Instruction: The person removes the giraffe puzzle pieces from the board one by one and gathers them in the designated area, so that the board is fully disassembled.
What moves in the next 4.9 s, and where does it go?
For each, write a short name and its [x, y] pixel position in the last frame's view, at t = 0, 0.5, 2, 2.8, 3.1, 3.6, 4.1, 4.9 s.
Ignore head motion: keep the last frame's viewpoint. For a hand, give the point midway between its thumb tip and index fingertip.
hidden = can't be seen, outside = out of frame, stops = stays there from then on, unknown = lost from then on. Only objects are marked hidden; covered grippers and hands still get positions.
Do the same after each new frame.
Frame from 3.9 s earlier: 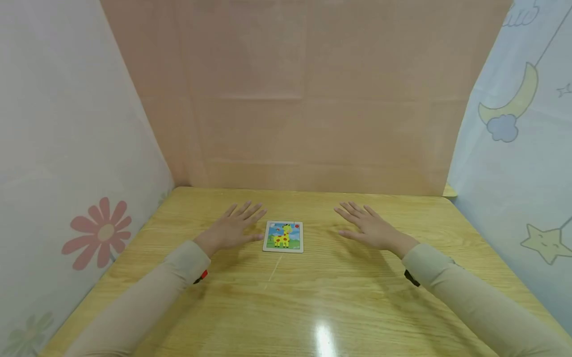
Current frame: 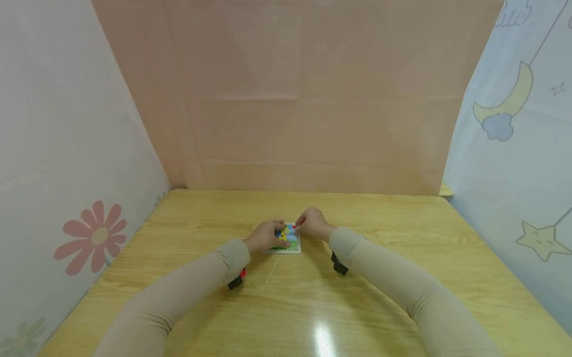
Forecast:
blue corner puzzle piece with red sun: [293, 228] [292, 228] [292, 227] [293, 227] [292, 228] [292, 227] [293, 222] [313, 217]
right hand: [298, 231] [297, 232] [298, 233] [298, 233] [298, 233] [299, 230] [299, 221] [322, 214]

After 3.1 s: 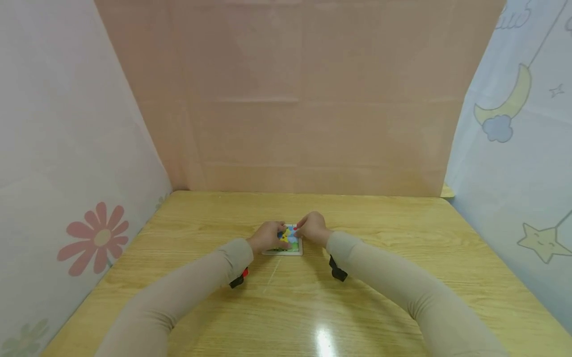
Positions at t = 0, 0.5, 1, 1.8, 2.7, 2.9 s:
blue corner puzzle piece with red sun: [293, 229] [293, 228] [294, 224] [313, 218] [322, 220] [323, 219]
right hand: [299, 234] [300, 231] [300, 223] [322, 216] [333, 219] [334, 219]

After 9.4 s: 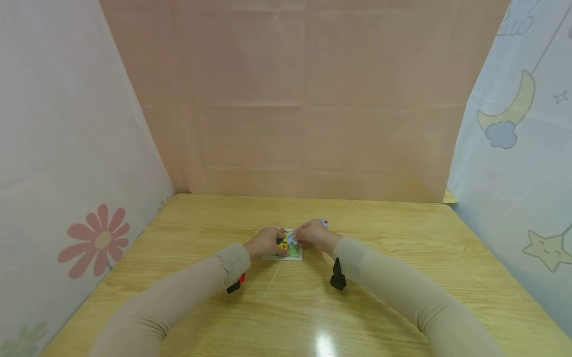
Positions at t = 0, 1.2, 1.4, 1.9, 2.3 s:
light blue edge puzzle piece: [292, 240] [336, 219] [342, 223] stops
right hand: [297, 239] [346, 217] [351, 219] stops

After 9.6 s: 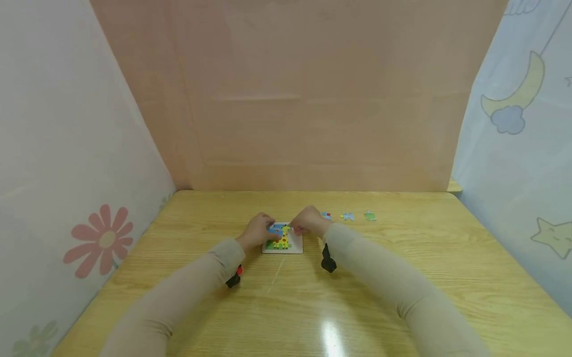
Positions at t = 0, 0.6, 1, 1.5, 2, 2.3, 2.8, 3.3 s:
blue and yellow giraffe-head puzzle piece: [284, 228] [283, 227] [282, 227] [282, 228] [283, 227] [282, 227] [282, 225] [293, 220]

